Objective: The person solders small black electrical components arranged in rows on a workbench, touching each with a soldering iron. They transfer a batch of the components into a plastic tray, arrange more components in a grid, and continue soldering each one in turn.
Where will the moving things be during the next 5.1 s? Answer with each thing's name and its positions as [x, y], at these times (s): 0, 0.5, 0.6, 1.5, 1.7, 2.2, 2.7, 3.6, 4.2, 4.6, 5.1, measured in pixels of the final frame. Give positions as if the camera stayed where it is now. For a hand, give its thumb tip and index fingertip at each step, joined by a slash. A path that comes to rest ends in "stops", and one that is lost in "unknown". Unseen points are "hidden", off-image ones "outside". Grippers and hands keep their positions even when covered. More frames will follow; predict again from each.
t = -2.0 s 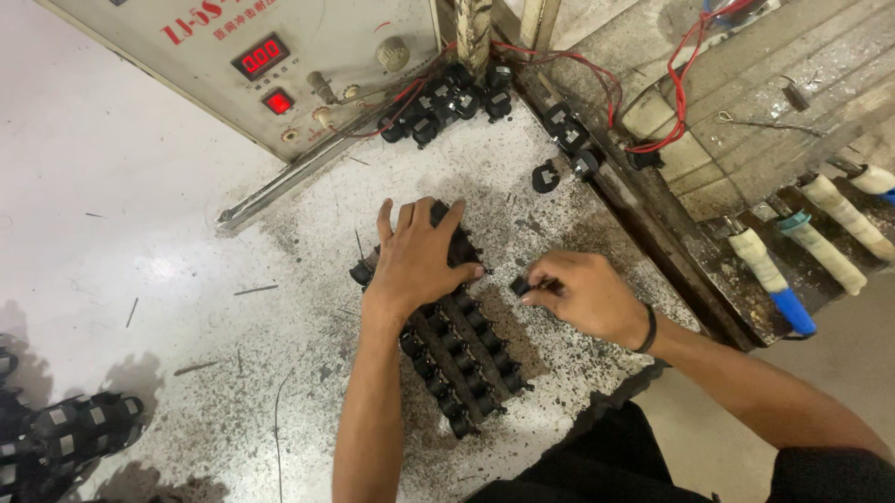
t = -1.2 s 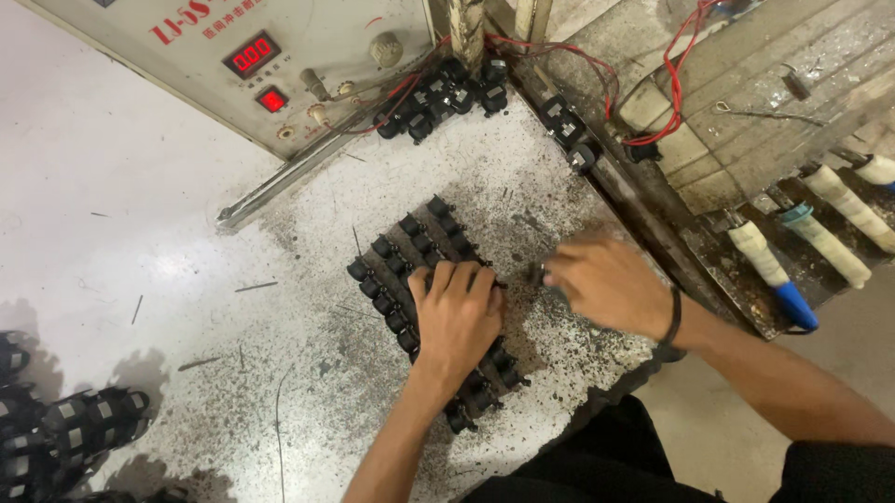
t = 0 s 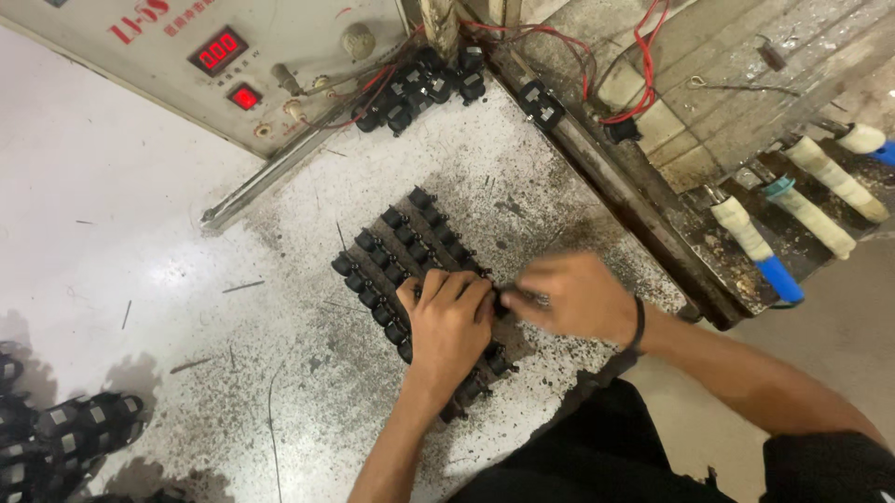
small black component: [547, 110] [553, 240] [553, 302] hidden hidden hidden hidden hidden hidden hidden hidden
small black component: [531, 94] [531, 94] [531, 94] [556, 321] [529, 345] hidden hidden hidden hidden hidden hidden
small black component: [471, 85] [471, 85] [471, 85] [471, 85] [471, 85] [471, 85] [471, 85] [471, 85] [490, 196] hidden hidden
small black component: hidden hidden hidden hidden hidden hidden [563, 173] [469, 196] hidden hidden hidden
left hand: [485, 295]/[484, 286] [470, 273]/[472, 269] [490, 301]/[484, 298] [517, 333]/[513, 325] [511, 334]/[513, 328] [511, 329]/[512, 324] [529, 339]/[517, 325] [444, 175]/[450, 157] [460, 191]/[459, 163] stops
right hand: [513, 300]/[536, 294] [556, 250]/[556, 241] [556, 311]/[558, 299] [561, 328]/[565, 323] [537, 356]/[548, 352] [556, 239]/[579, 232] [559, 191]/[569, 167] [476, 201]/[478, 191] [512, 198]/[490, 188] [498, 227]/[482, 207] [469, 81]/[485, 67]

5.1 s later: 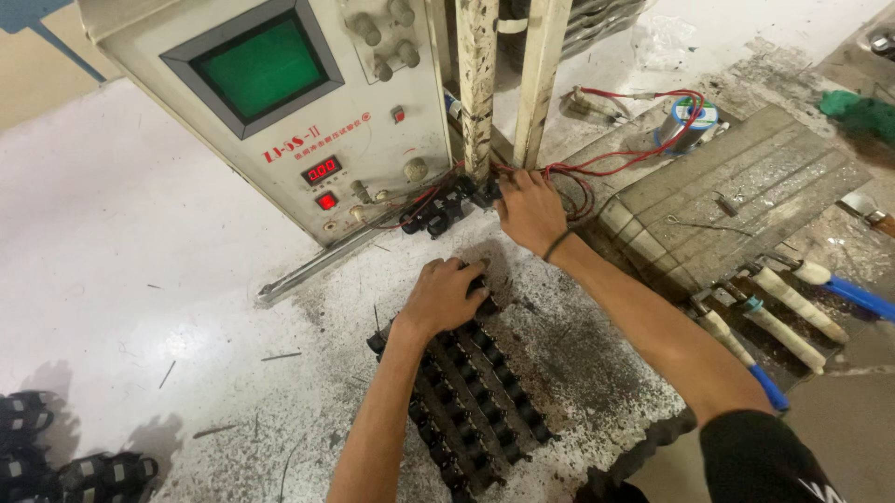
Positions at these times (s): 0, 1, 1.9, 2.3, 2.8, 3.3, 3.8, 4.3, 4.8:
small black component: [489, 193] [500, 312] hidden hidden hidden hidden hidden hidden hidden
bunch of small black components: [436, 210] [436, 210] [417, 211] [478, 201] [543, 236] [565, 239] stops
small black component: hidden hidden hidden hidden hidden [548, 278] [548, 278] [554, 374] [522, 358]
small black component: hidden hidden hidden hidden hidden [571, 272] [571, 272] [571, 272] [569, 294]
left hand: [483, 294]/[481, 272] [492, 309]/[487, 273] [493, 305]/[484, 268] [493, 303]/[486, 268] [498, 330]/[481, 263] [496, 332]/[483, 270] [499, 330]/[484, 270] [510, 350]/[481, 271] [511, 341]/[488, 283]
right hand: [495, 207]/[508, 198] [509, 331]/[509, 323] [420, 241]/[405, 227] [475, 226]/[464, 208] [524, 268]/[532, 248] [536, 367]/[527, 354] [518, 350]/[530, 346] [540, 392]/[553, 372] [566, 312]/[567, 287]

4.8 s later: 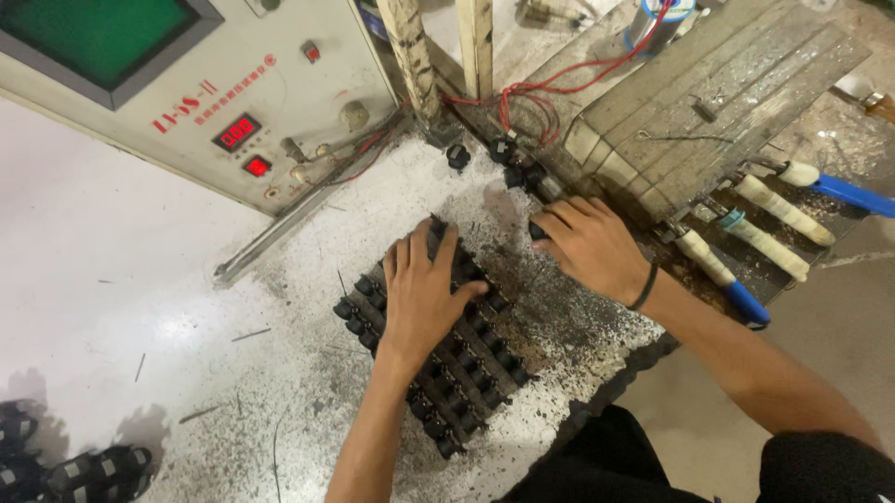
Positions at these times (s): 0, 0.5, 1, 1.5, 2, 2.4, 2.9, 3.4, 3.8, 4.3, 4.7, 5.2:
small black component: [540, 228] [539, 297] [511, 320] [511, 317] hidden hidden hidden hidden hidden hidden hidden hidden
small black component: [515, 175] [515, 175] [515, 175] [514, 172] [538, 266] [537, 335] hidden hidden hidden hidden hidden hidden
small black component: [533, 173] [533, 173] [533, 173] [533, 173] [533, 173] [533, 173] [523, 175] [569, 336] [543, 354] hidden hidden hidden
left hand: [484, 285]/[453, 228] [500, 307]/[497, 299] [489, 302]/[484, 294] [460, 317]/[469, 305] [511, 329]/[511, 321] [513, 324]/[509, 321] [510, 327]/[510, 318] [525, 348]/[526, 342] [508, 314]/[507, 311] [388, 258]/[376, 239] [276, 415]/[275, 411] [478, 416]/[480, 418]
right hand: [540, 247]/[538, 220] [546, 310]/[539, 277] [525, 335]/[527, 321] [535, 196]/[511, 168] [538, 280]/[529, 261] [546, 351]/[549, 336] [528, 177]/[510, 161] [584, 361]/[571, 339] [553, 370]/[560, 352] [609, 323]/[600, 318] [638, 310]/[622, 309] [771, 240]/[781, 228]

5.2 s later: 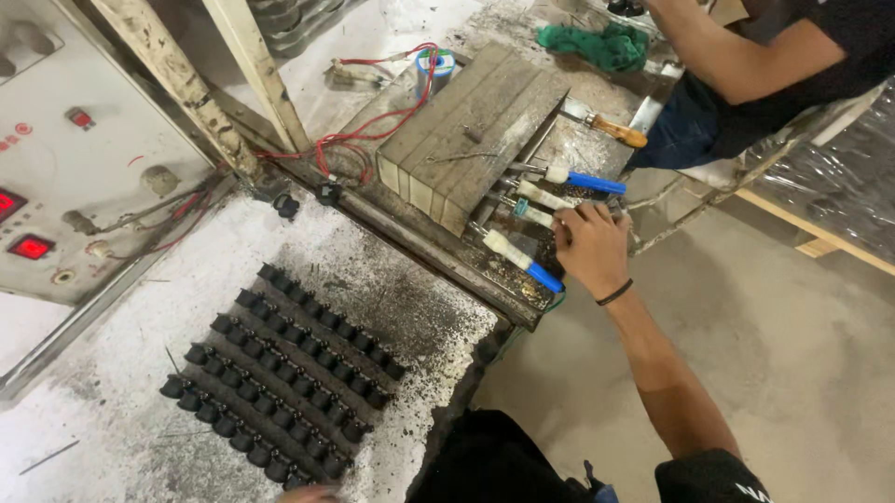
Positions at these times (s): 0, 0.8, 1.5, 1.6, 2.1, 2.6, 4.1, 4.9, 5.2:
soldering iron with blue and cream handle: [513, 254] [457, 328] [597, 375] [594, 374] [567, 377] [552, 371] [576, 364] [566, 364] [573, 358]
thin solder wire: hidden hidden hidden hidden [324, 500] outside hidden hidden [318, 468]
left hand: [362, 465]/[365, 468] [465, 346]/[471, 340] [403, 408]/[399, 381] [406, 407]/[400, 382] [413, 411]/[408, 383] [413, 405]/[409, 381] [410, 407]/[405, 382] [404, 401]/[396, 381] [405, 399]/[398, 371]
right hand: [555, 232]/[558, 221] [487, 401]/[495, 375] [557, 382]/[547, 359] [552, 382]/[540, 357] [513, 378]/[510, 349] [498, 378]/[490, 348] [518, 367]/[519, 342] [505, 366]/[505, 340] [516, 361]/[515, 337]

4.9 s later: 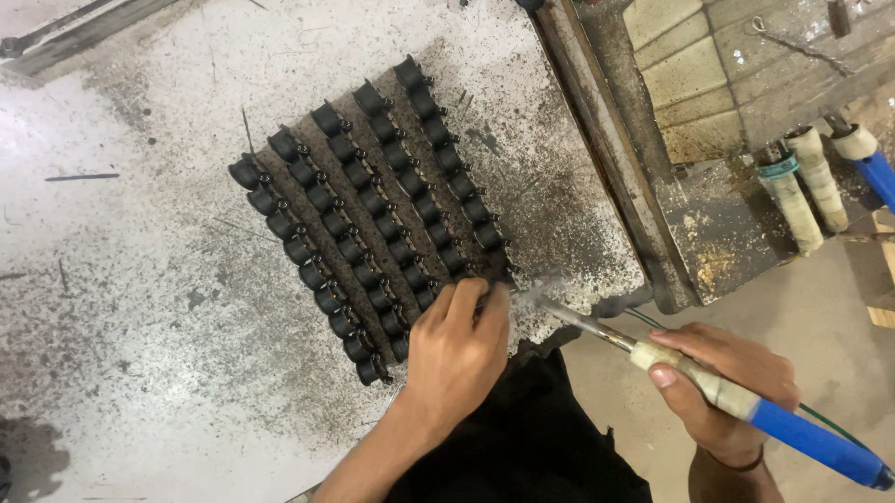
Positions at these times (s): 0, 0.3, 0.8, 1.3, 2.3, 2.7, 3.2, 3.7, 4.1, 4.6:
soldering iron with blue and cream handle: [713, 387] [722, 383] [717, 378] [701, 348] [713, 325] [686, 341] [698, 297] [673, 307] [711, 287] [693, 306]
thin solder wire: hidden [404, 371] [403, 373] hidden hidden hidden hidden hidden hidden [277, 480]
left hand: [499, 315]/[503, 292] [498, 312]/[509, 281] [507, 304]/[512, 282] [484, 298]/[495, 266] [467, 285]/[486, 243] [489, 291]/[500, 258] [437, 255]/[453, 208] [479, 265]/[490, 231] [350, 345]/[336, 326] [355, 400]/[353, 376]
right hand: [649, 357]/[663, 325] [661, 356]/[673, 326] [672, 361]/[679, 330] [655, 332]/[659, 302] [671, 311]/[670, 286] [623, 317]/[633, 287] [662, 284]/[658, 260] [614, 286]/[627, 254] [666, 269]/[658, 253] [657, 287]/[661, 262]

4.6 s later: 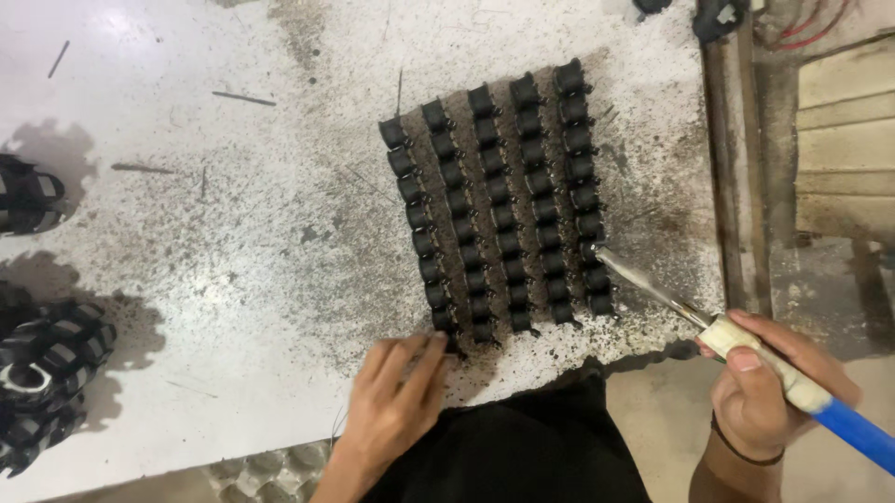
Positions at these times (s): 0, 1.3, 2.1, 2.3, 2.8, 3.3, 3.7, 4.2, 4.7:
soldering iron with blue and cream handle: [783, 377] [789, 323] [784, 291] [761, 308] [792, 258] [763, 257] [801, 215] [785, 202] [824, 183]
thin solder wire: [340, 419] [442, 269] [431, 263] [437, 263] [424, 213] [434, 245] [397, 221] [430, 237] [436, 220]
left hand: [418, 368]/[426, 346] [576, 238]/[586, 222] [557, 210]/[575, 190] [565, 218]/[583, 194] [547, 156]/[569, 133] [567, 181]/[580, 166] [526, 96]/[546, 84] [559, 147]/[572, 139] [539, 116]/[561, 101]
right hand: [751, 349]/[759, 325] [728, 291]/[746, 265] [735, 263]/[743, 240] [700, 271]/[726, 239] [748, 230]/[747, 213] [699, 228]/[728, 194] [763, 183]/[761, 165] [730, 180]/[739, 159] [747, 158]/[761, 127]

